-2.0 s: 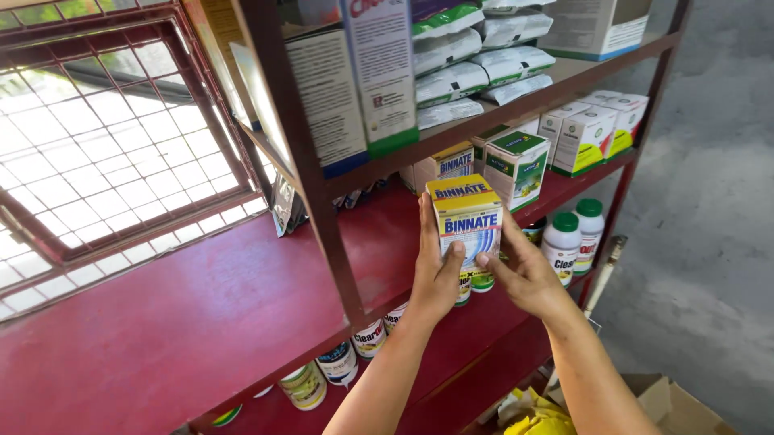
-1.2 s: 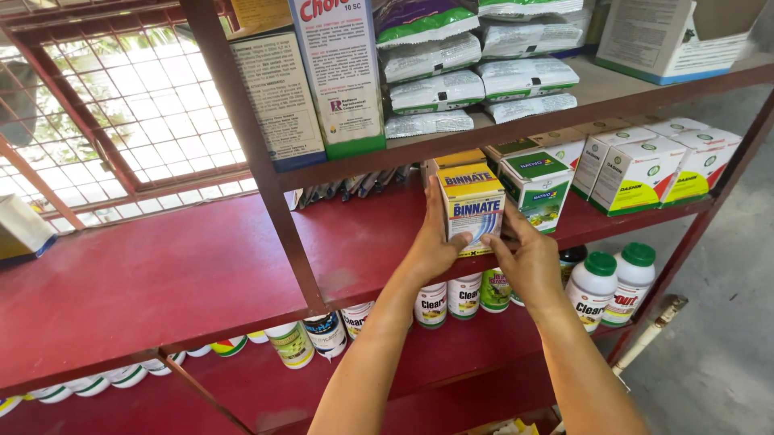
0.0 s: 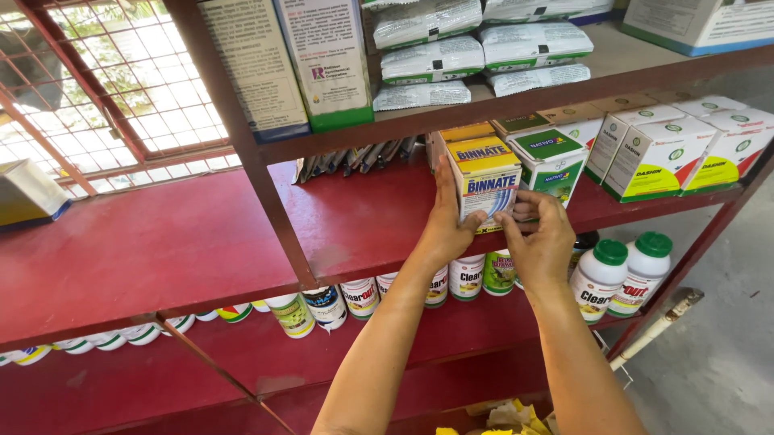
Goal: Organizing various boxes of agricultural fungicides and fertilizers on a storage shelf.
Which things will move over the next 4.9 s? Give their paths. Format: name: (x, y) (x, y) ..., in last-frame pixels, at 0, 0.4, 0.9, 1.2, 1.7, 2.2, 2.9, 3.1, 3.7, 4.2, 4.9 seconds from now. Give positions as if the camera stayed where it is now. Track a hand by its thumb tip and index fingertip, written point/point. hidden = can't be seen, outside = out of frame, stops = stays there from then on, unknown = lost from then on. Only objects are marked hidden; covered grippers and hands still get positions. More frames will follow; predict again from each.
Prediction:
left hand: (483, 213)/(440, 160) (434, 259)/(411, 220) (247, 313)/(242, 300) (63, 396)/(47, 387) outside outside outside outside outside outside outside
right hand: (498, 212)/(519, 194) (460, 253)/(477, 233) (315, 296)/(320, 283) (180, 350)/(179, 336) outside outside outside outside outside outside outside

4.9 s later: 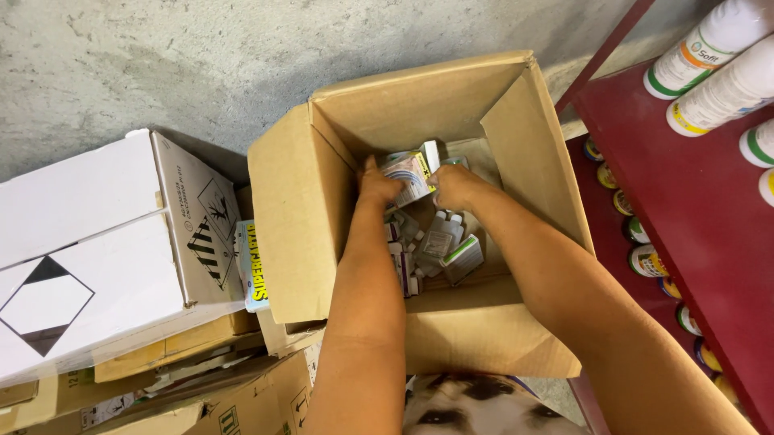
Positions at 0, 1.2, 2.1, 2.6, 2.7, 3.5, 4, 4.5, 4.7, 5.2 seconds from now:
yellow and white Binnate box: (409, 178) (508, 131) hidden hidden hidden hidden hidden hidden hidden hidden
left hand: (404, 187)/(374, 158) (443, 64)/(456, 67) unknown
right hand: (437, 202)/(430, 184) (500, 177)/(488, 158) (690, 326)/outside unknown

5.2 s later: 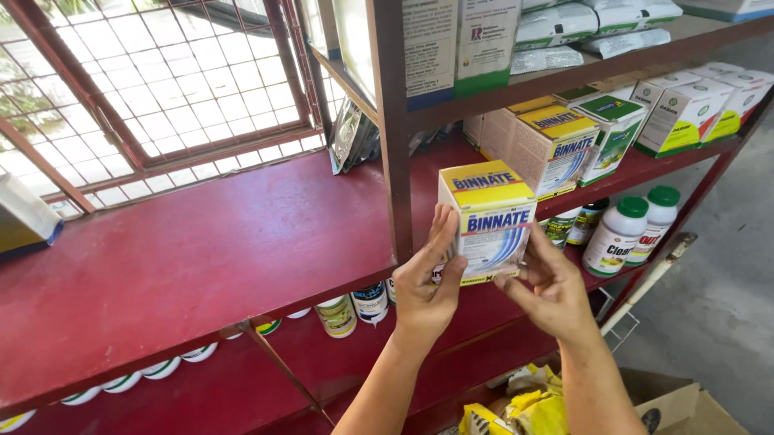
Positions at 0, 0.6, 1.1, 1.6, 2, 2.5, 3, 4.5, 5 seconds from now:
yellow and white Binnate box: (487, 224) (487, 179) (487, 162) (478, 144) (474, 139) (484, 134) (479, 139) hidden hidden
left hand: (462, 259)/(453, 214) (485, 224)/(460, 170) (494, 200)/(455, 161) (476, 170)/(440, 145) (471, 152)/(437, 135) (479, 148)/(450, 138) (479, 148)/(445, 138) (243, 422)/(205, 403) outside
right hand: (500, 281)/(527, 216) (498, 219)/(519, 172) (501, 210)/(509, 172) (489, 190)/(497, 150) (480, 186)/(490, 138) (480, 188)/(476, 148) (471, 184)/(463, 150) (289, 398)/(276, 353) outside

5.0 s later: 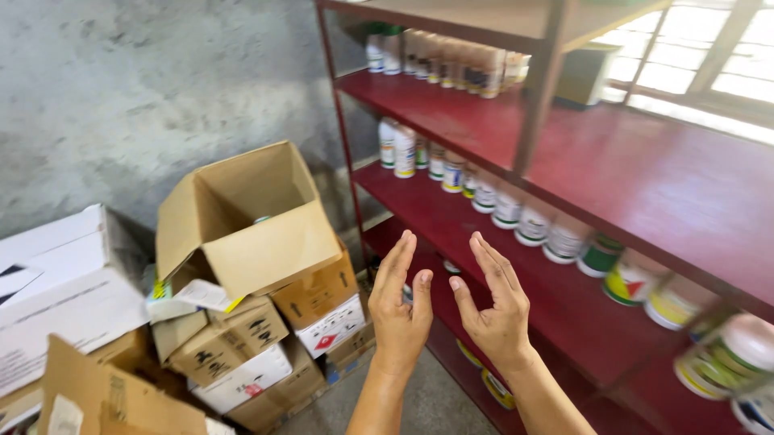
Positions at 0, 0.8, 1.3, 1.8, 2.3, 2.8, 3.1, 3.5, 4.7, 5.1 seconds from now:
small white and purple box: hidden hidden hidden hidden hidden hidden (282, 205) (291, 164) (440, 145) (520, 161)
left hand: (426, 268)/(410, 235) (316, 172)/(304, 151) (276, 154)/(269, 136) (278, 191)/(279, 189) (293, 238)/(292, 239) (292, 238)/(294, 242) (283, 201)/(288, 204) (285, 177)/(291, 166) (421, 180)/(416, 151) (489, 204)/(496, 161)
right hand: (455, 278)/(475, 239) (331, 178)/(333, 150) (287, 158)/(284, 135) (277, 190)/(278, 184) (293, 241)/(299, 235) (293, 252)/(294, 245) (285, 201)/(290, 199) (295, 159)/(299, 154) (449, 163)/(468, 144) (521, 185)/(557, 166)

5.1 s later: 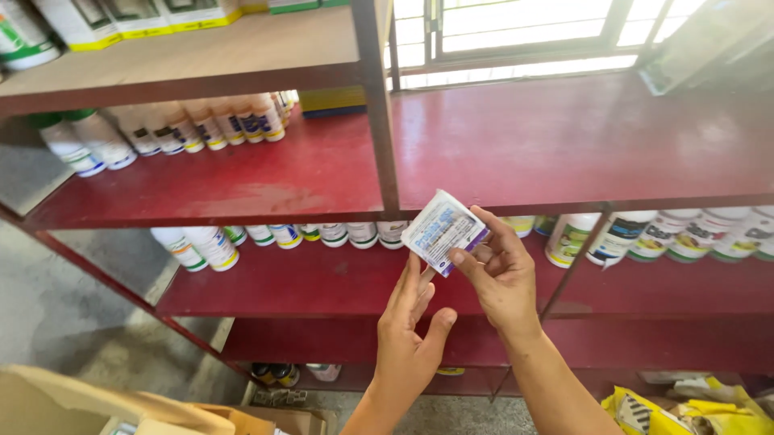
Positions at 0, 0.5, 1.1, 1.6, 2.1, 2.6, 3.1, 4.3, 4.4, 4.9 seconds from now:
small white and purple box: (444, 232) (481, 164) (453, 155) (445, 161) (442, 162) (432, 160) stops
left hand: (452, 308)/(413, 247) (464, 206)/(442, 160) (443, 176)/(425, 144) (435, 175)/(419, 151) (429, 174)/(414, 152) (392, 227)/(383, 201) (182, 325)/(160, 308) outside outside outside
right hand: (455, 254)/(473, 208) (496, 193)/(513, 154) (469, 170)/(477, 152) (462, 173)/(470, 157) (458, 172)/(469, 153) (419, 225)/(432, 193) (232, 297)/(234, 272) outside outside outside

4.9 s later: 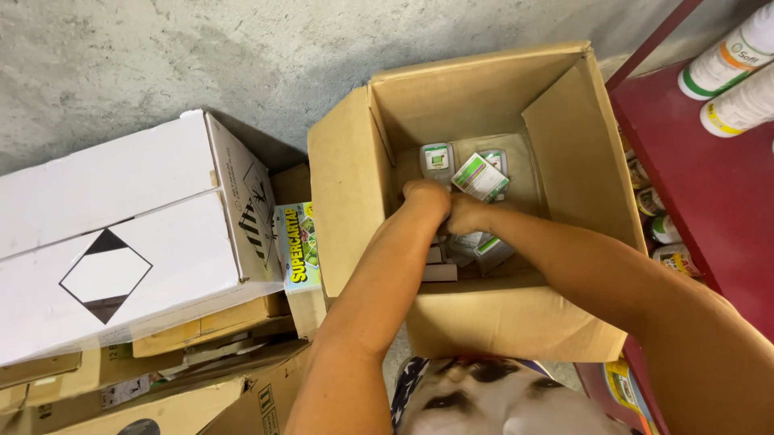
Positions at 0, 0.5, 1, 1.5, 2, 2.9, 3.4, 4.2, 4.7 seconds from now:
small white and purple box: hidden hidden (482, 169) (530, 200) (573, 273) outside hidden hidden hidden
left hand: (440, 208)/(436, 202) (439, 198)/(436, 194) (461, 153)/(467, 143) (482, 165)/(517, 170) (533, 246)/(555, 210) outside unknown
right hand: (441, 235)/(439, 219) (436, 235)/(433, 222) (491, 138)/(487, 152) (573, 241)/(571, 208) (636, 310)/(689, 280) outside unknown

